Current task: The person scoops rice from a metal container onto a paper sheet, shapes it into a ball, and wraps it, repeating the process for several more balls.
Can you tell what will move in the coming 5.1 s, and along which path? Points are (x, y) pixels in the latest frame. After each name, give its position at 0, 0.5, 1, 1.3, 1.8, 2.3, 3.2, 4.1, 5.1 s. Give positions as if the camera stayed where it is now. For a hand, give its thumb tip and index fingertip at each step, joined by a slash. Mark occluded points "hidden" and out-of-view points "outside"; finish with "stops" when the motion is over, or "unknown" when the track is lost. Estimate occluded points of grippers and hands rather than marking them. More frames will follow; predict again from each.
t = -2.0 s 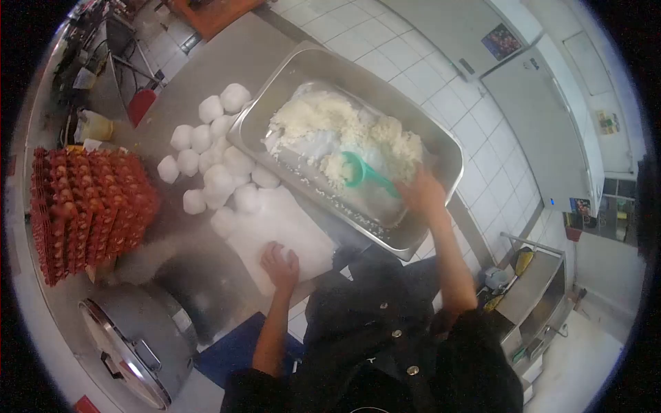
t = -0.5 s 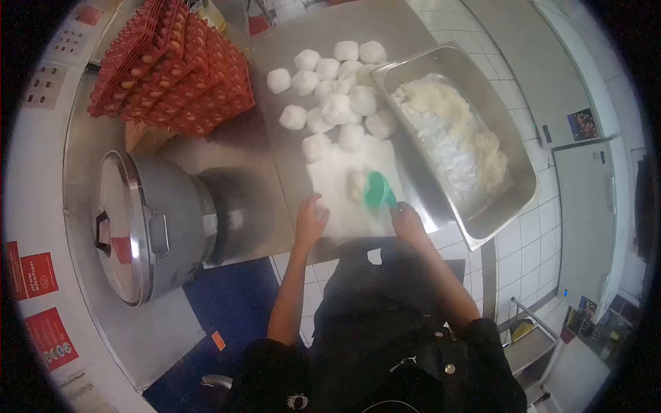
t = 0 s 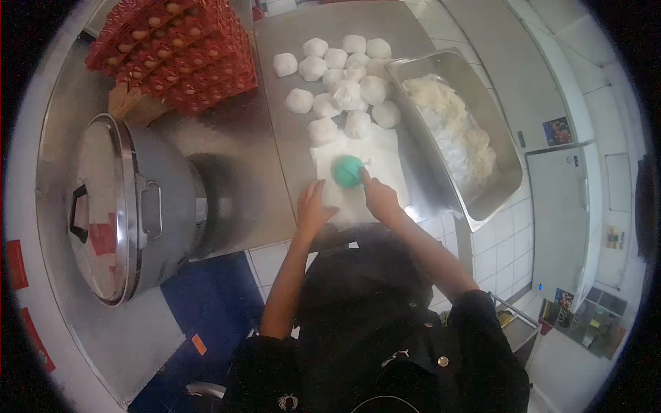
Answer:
green plastic rice scoop: (350, 172) (476, 152) (484, 170) (469, 177) (435, 173) (429, 125) (363, 184) (362, 162) (359, 177)
right hand: (369, 190)/(363, 170) (483, 173)/(490, 168) (490, 185)/(496, 180) (477, 191)/(475, 193) (446, 187)/(445, 184) (440, 133)/(439, 129) (375, 202)/(377, 193) (375, 172)/(383, 166) (375, 196)/(374, 186)

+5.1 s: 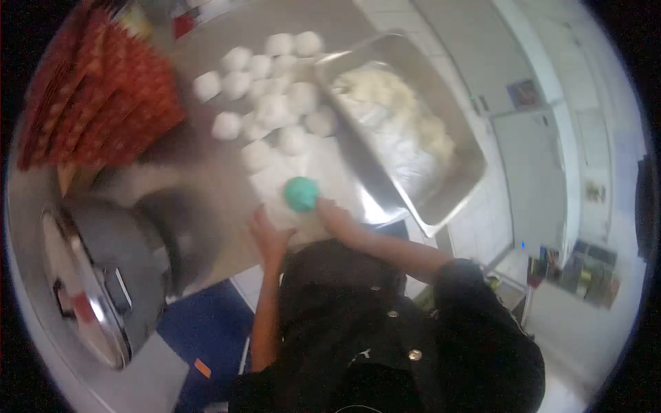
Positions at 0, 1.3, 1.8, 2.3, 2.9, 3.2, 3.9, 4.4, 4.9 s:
green plastic rice scoop: (303, 195) (419, 132) (420, 117) (394, 156) (353, 171) (305, 196) (304, 192) (292, 190) (293, 186)
left hand: (294, 231)/(262, 208) (296, 232)/(264, 207) (295, 231)/(264, 206) (295, 232)/(263, 206) (295, 232)/(262, 207) (292, 232)/(261, 207) (299, 198)/(289, 187) (335, 174)/(325, 182) (337, 169)/(326, 176)
right hand: (323, 212)/(321, 201) (427, 141)/(431, 139) (426, 137)/(429, 138) (410, 157)/(410, 168) (372, 182)/(373, 180) (323, 215)/(323, 207) (322, 208)/(320, 196) (323, 217)/(325, 214) (317, 212)/(319, 205)

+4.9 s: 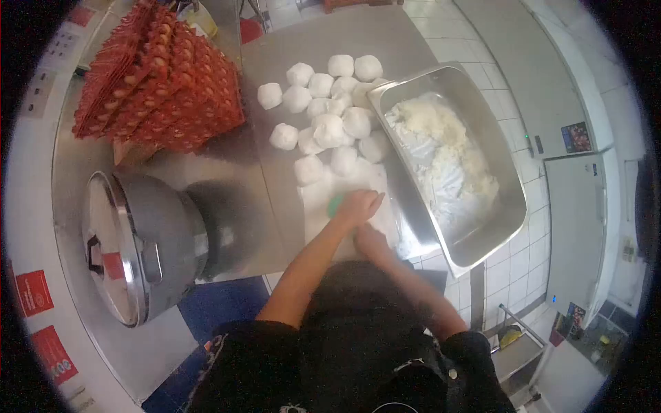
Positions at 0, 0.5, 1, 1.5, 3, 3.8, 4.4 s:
green plastic rice scoop: (338, 204) (348, 199) (327, 186) (371, 196) (421, 237) (453, 221) (453, 221)
left hand: (380, 196)/(370, 201) (312, 246)/(299, 240) (317, 249)/(303, 245) (317, 249)/(303, 247) (316, 256)/(303, 247) (316, 255)/(316, 248) (312, 220)/(311, 216)
right hand: (356, 233)/(360, 226) (360, 203)/(370, 201) (334, 182)/(340, 174) (381, 196)/(390, 195) (424, 263)/(410, 256) (374, 256)/(371, 254) (369, 212)/(374, 210)

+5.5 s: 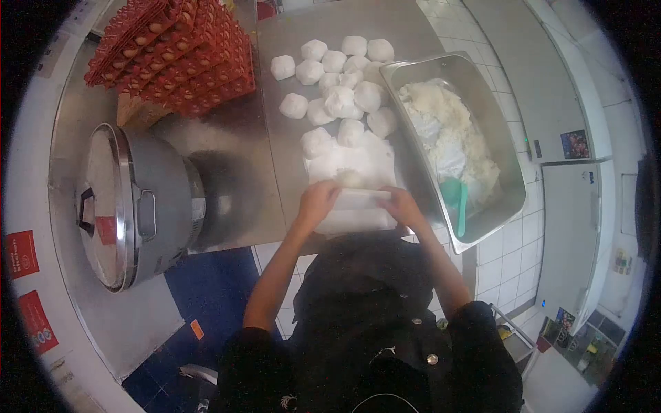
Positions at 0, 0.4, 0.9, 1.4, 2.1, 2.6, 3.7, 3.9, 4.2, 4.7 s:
white wrapping paper sheet: (351, 190) (351, 187) (350, 188) (350, 189) (352, 185) (354, 188) (359, 178) stops
left hand: (337, 191)/(336, 187) (333, 183)/(330, 176) (359, 238)/(345, 237) (357, 243)/(351, 234) (362, 229)/(355, 195) (353, 228)/(354, 196) (355, 232)/(361, 200) (349, 231)/(359, 202) unknown
right hand: (376, 201)/(379, 194) (372, 188)/(379, 182) (413, 182)/(406, 193) (403, 190)/(396, 212) (381, 168)/(391, 154) (383, 162)/(386, 160) (380, 361)/(391, 298) outside outside outside

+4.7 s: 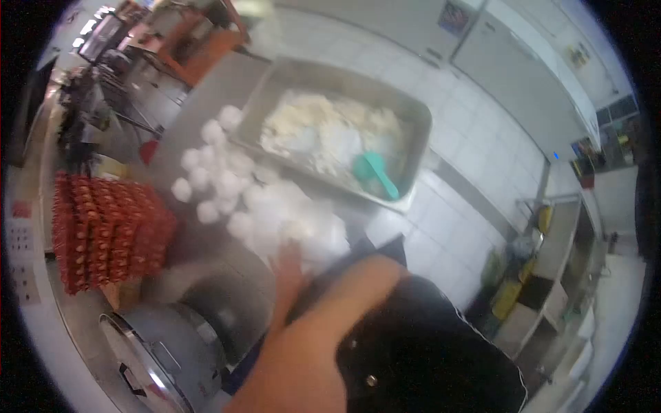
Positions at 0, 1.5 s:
white wrapping paper sheet: (294, 224) (280, 238)
right hand: outside (292, 253)/(276, 244)

